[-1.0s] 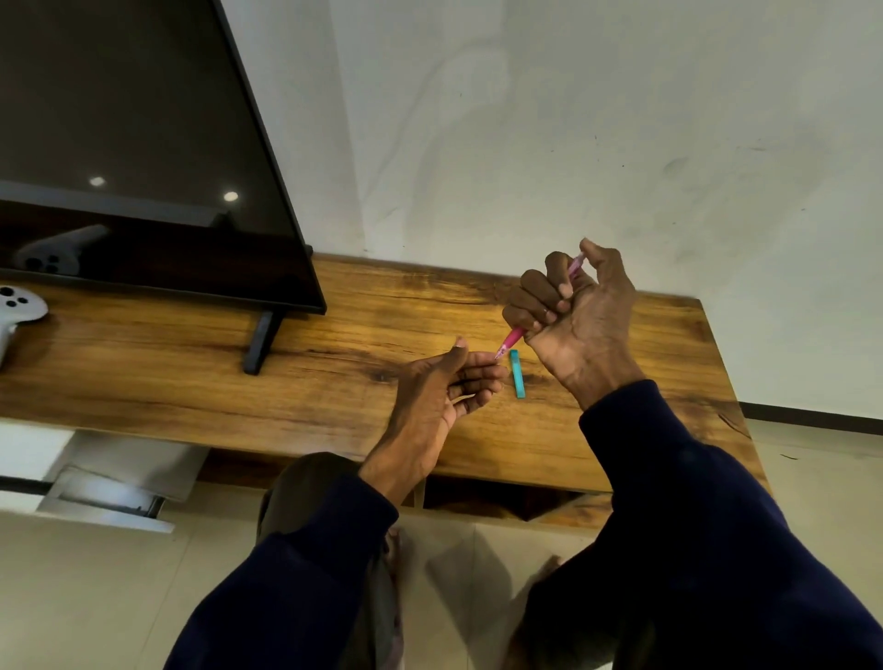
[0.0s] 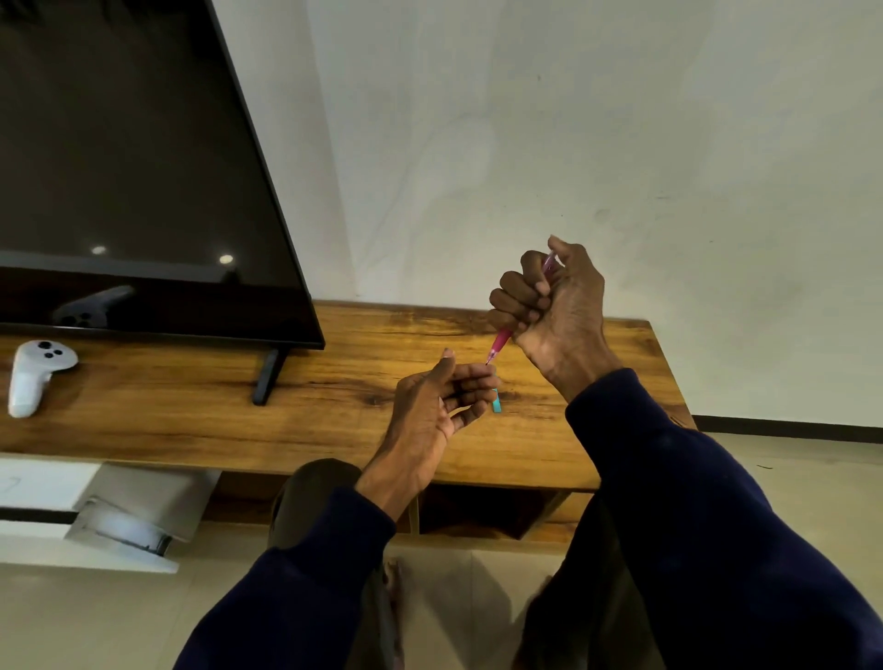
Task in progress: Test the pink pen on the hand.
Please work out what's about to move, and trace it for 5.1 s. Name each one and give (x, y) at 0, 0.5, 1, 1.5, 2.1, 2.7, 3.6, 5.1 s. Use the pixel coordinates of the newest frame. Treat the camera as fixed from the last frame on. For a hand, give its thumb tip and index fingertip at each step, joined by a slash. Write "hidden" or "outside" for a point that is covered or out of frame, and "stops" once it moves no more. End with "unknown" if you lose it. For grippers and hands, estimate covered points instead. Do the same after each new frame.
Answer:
right hand: (544, 245)/(547, 294) (555, 245)/(560, 287) (559, 245)/(563, 284) (559, 250)/(566, 284) (560, 244)/(567, 282) (559, 247)/(567, 280) (567, 244)/(567, 281) (535, 258)/(504, 263)

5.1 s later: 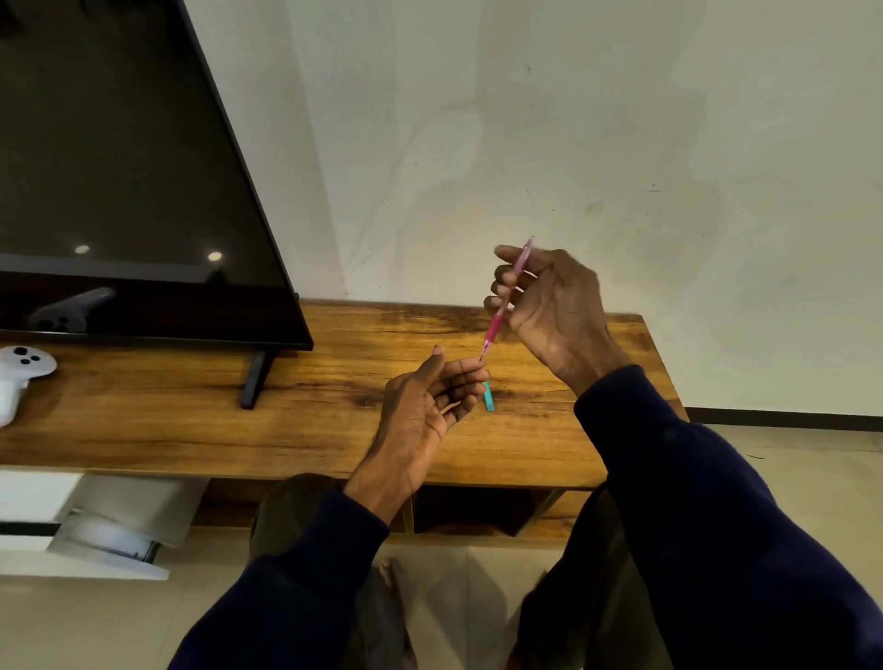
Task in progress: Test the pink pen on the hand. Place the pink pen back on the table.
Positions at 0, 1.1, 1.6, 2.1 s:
pink pen: (508, 297) (452, 388) stops
left hand: (441, 351)/(477, 367) (402, 368)/(403, 369) (418, 376)/(415, 374) (451, 404)/(444, 381)
right hand: (526, 255)/(494, 260) (451, 365)/(455, 365) (451, 371)/(457, 368) (480, 394)/(488, 383)

